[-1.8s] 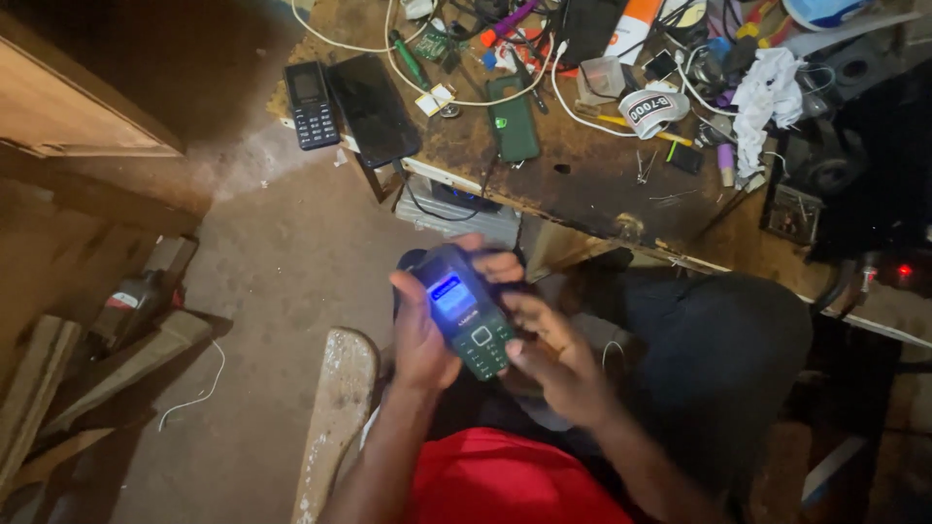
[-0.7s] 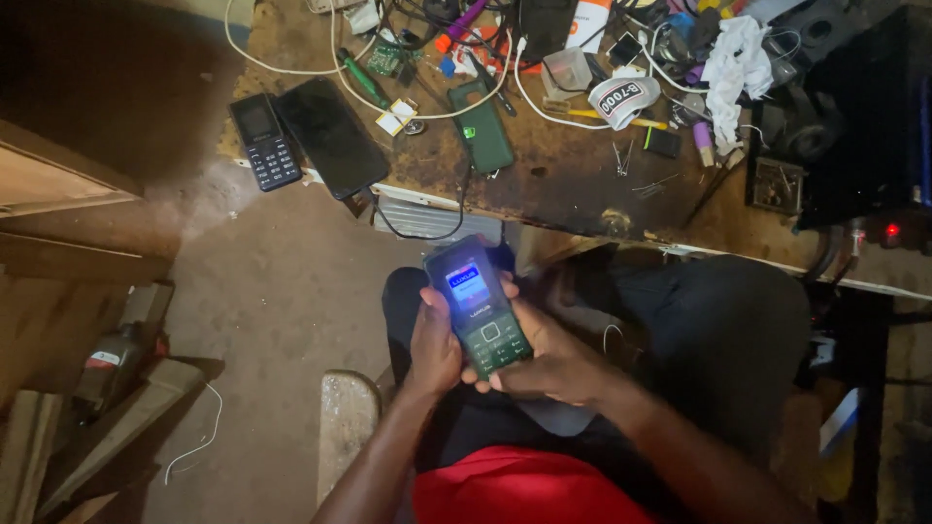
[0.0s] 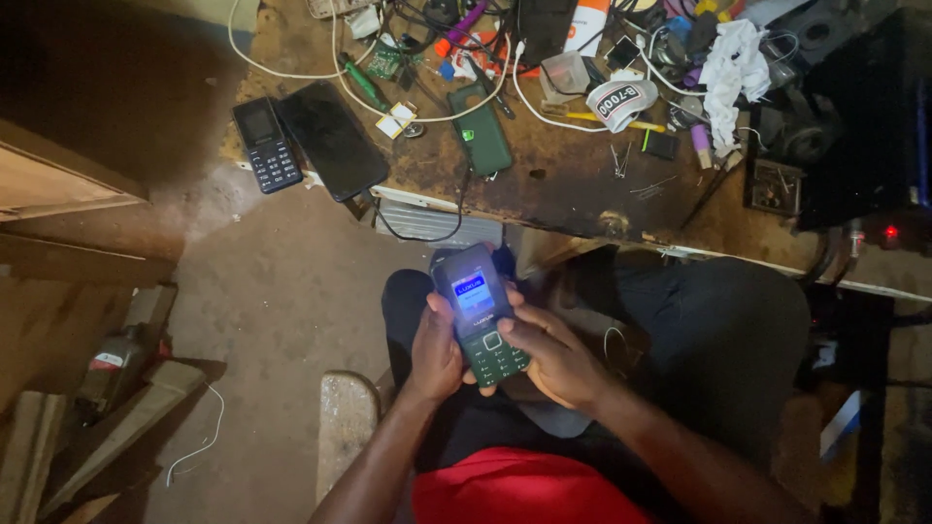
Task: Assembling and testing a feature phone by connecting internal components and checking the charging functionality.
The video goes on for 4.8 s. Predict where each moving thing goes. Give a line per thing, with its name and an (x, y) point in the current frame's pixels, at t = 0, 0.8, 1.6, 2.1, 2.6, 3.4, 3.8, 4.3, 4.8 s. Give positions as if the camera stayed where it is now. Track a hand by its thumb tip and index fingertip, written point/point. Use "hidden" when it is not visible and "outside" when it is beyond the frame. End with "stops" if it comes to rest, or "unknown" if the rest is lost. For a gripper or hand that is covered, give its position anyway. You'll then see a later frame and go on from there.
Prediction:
green feature phone: (481, 314) (484, 317) (485, 316) (476, 316) (480, 316) (484, 316) (486, 316) (491, 281) (475, 252)
left hand: (427, 292)/(504, 276) (428, 291)/(516, 291) (428, 291)/(520, 294) (423, 292)/(507, 292) (430, 294)/(506, 290) (430, 292)/(510, 291) (432, 290)/(515, 291) (501, 287)/(498, 268) (510, 251)/(479, 235)
right hand: (490, 324)/(476, 324) (490, 333)/(478, 334) (492, 329)/(486, 337) (510, 368)/(467, 328) (502, 348)/(471, 326) (497, 329)/(474, 321) (501, 327)/(482, 325) (506, 313)/(504, 300) (568, 101)/(569, 85)

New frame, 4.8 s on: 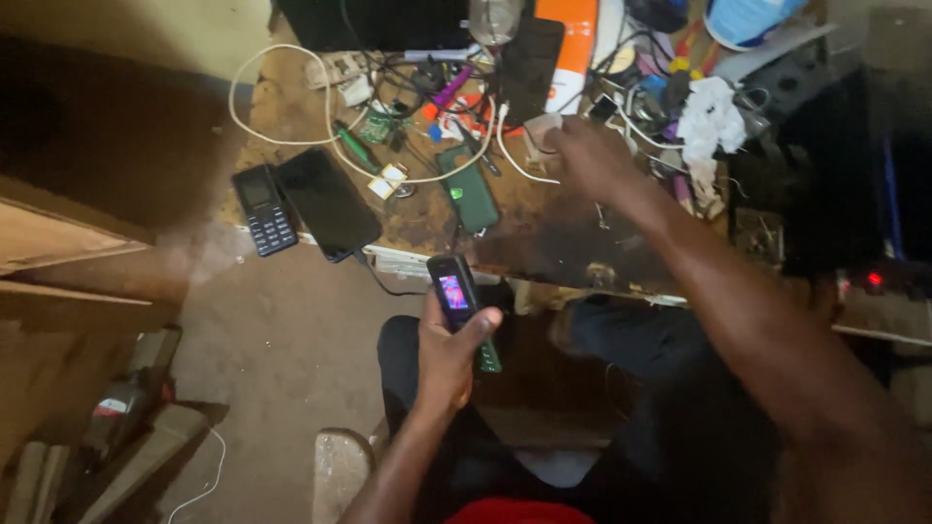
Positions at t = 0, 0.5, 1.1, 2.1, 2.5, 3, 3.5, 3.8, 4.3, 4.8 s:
green feature phone: (462, 309) (467, 298) (465, 276) (419, 245) (421, 247) (408, 248) (391, 261) (391, 262) stops
black charging cable: hidden hidden (526, 217) (503, 250) (491, 258) (489, 261) (492, 263) stops
left hand: (495, 307)/(465, 291) (475, 291)/(490, 279) (463, 278)/(505, 215) (386, 222)/(439, 202) (373, 222)/(431, 195) (349, 241)/(405, 191) (332, 276)/(367, 199) (333, 277)/(364, 201) (337, 280)/(360, 204) (337, 285)/(360, 209)
right hand: (549, 154)/(550, 138) (578, 127)/(576, 124) (554, 202)/(571, 201) (519, 247)/(505, 232) (501, 261)/(505, 252) (504, 263)/(507, 267) (501, 264)/(508, 268) (499, 266)/(504, 267) (495, 272)/(502, 271) (494, 275)/(502, 271)

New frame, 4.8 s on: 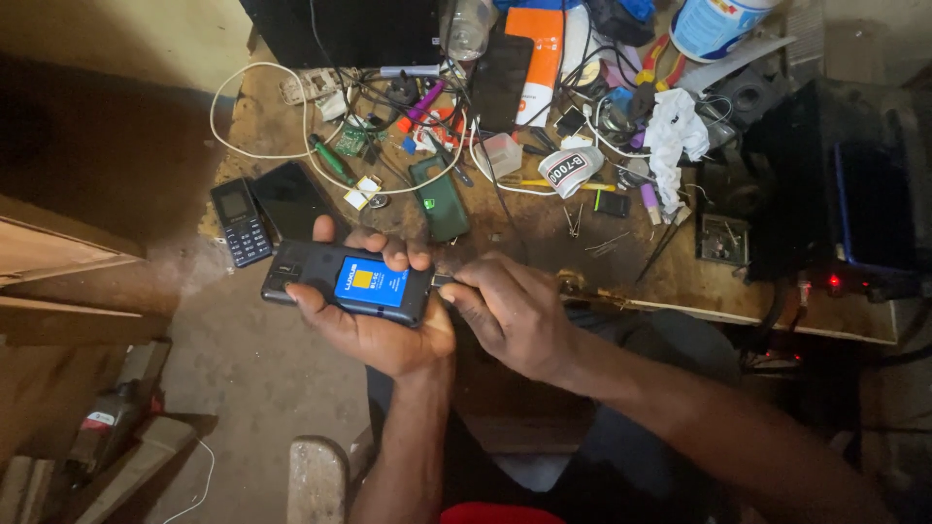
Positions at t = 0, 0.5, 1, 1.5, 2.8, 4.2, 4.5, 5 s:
green feature phone: (351, 281) (346, 279) (349, 283) (351, 281) (382, 191) (442, 164) (424, 147) (401, 143)
black charging cable: (444, 279) (442, 284) (447, 285) (449, 286) (491, 257) (496, 208) stops
left hand: (299, 297)/(322, 224) (293, 291)/(318, 215) (299, 297)/(317, 220) (299, 291)/(318, 216) (278, 224)/(368, 121) (393, 141)/(455, 119) (349, 128)/(434, 90) (316, 154)/(380, 79)
right hand: (445, 286)/(456, 283) (443, 291)/(450, 285) (444, 294)/(455, 280) (443, 293)/(448, 279) (471, 265)/(488, 247) (499, 224)/(507, 201) (503, 222)/(507, 208) (508, 214)/(511, 206)

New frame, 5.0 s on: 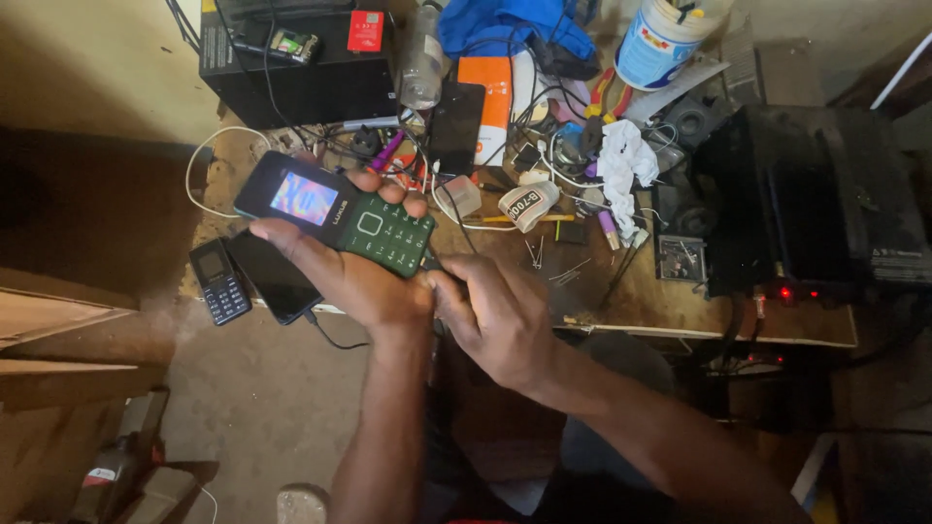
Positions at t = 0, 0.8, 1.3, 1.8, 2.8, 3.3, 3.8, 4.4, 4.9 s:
green feature phone: (338, 214) (322, 212) (350, 216) (414, 242) (335, 203) (267, 191) (373, 220) stops
black charging cable: (433, 263) (420, 279) (445, 275) (439, 271) (426, 264) (409, 283) (407, 273) stops
left hand: (256, 235)/(313, 160) (242, 241)/(304, 146) (266, 234)/(345, 137) (350, 221)/(435, 165) (256, 220)/(327, 140) (185, 212)/(271, 133) (326, 205)/(375, 180) (342, 210)/(390, 184) (331, 211)/(384, 182)
right hand: (439, 272)/(442, 263) (424, 291)/(428, 269) (430, 292)/(453, 248) (447, 258)/(423, 240) (430, 278)/(432, 265) (419, 288)/(426, 311) (418, 280)/(421, 298) (425, 272)/(428, 299) (423, 277)/(430, 303)

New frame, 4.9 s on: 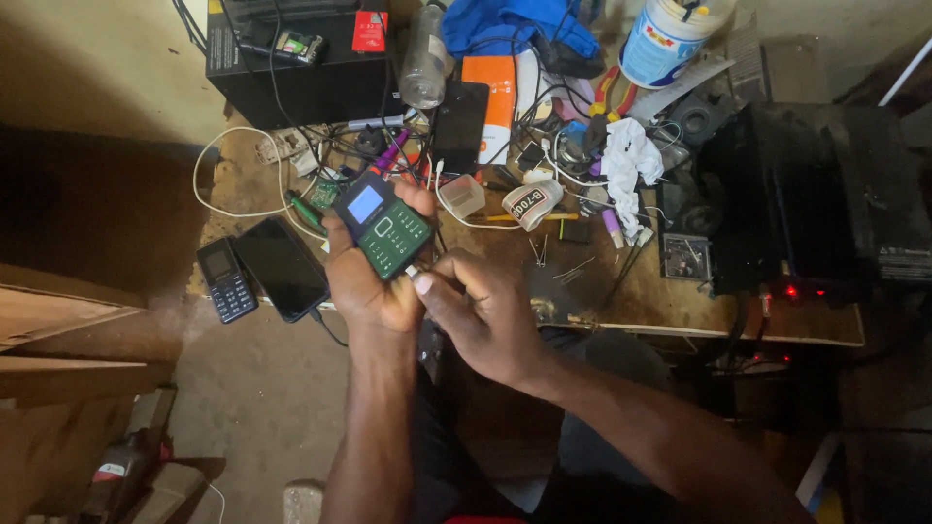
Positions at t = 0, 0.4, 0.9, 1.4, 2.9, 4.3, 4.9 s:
green feature phone: (380, 223) (371, 224) (334, 208) (329, 213) (321, 221) (362, 216) (330, 213)
black charging cable: (415, 272) (411, 278) (415, 278) (418, 286) (405, 286) (396, 283) (408, 281)
left hand: (336, 212)/(388, 182) (313, 212)/(382, 178) (248, 220)/(328, 145) (249, 231)/(328, 144) (238, 235)/(333, 188) (313, 200)/(373, 167) (254, 228)/(322, 156)
right hand: (427, 277)/(434, 302) (421, 281)/(429, 309) (418, 283)/(422, 311) (419, 292)/(423, 316) (409, 301)/(417, 291) (405, 287)/(407, 305) (419, 283)/(419, 307)

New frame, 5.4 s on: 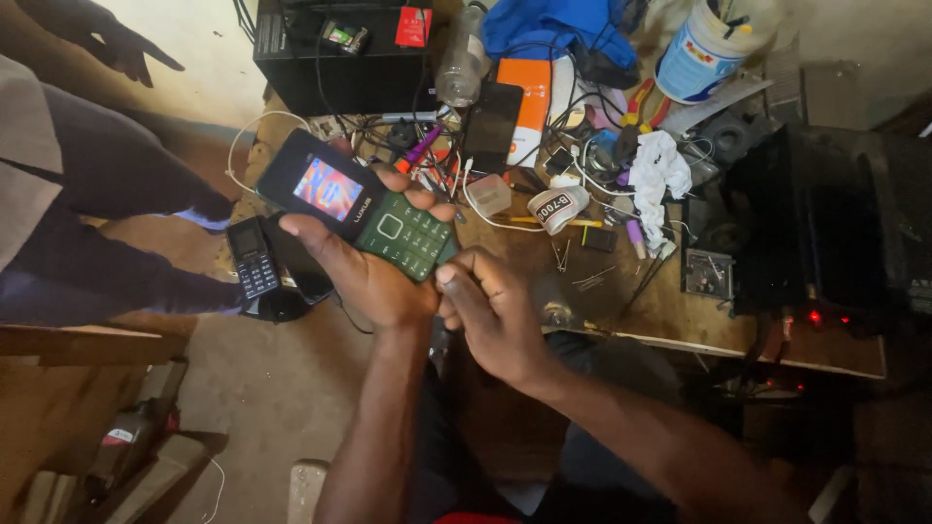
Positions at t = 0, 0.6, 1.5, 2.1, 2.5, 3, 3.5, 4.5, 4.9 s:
green feature phone: (357, 205) (355, 211) (301, 239) (350, 243) (374, 245) (363, 263) (363, 235) (400, 229) (392, 245)
black charging cable: (443, 269) (423, 285) hidden hidden hidden hidden hidden (489, 302) (474, 315)
left hand: (286, 229)/(367, 168) (288, 236)/(393, 181) (249, 246)/(315, 201) (311, 225)/(356, 189) (338, 250)/(321, 273) (303, 260)/(391, 228) (301, 237)/(388, 201) (341, 256)/(426, 192) (332, 268)/(412, 205)
right hand: (446, 270)/(444, 294) (434, 280)/(436, 282) outside unknown

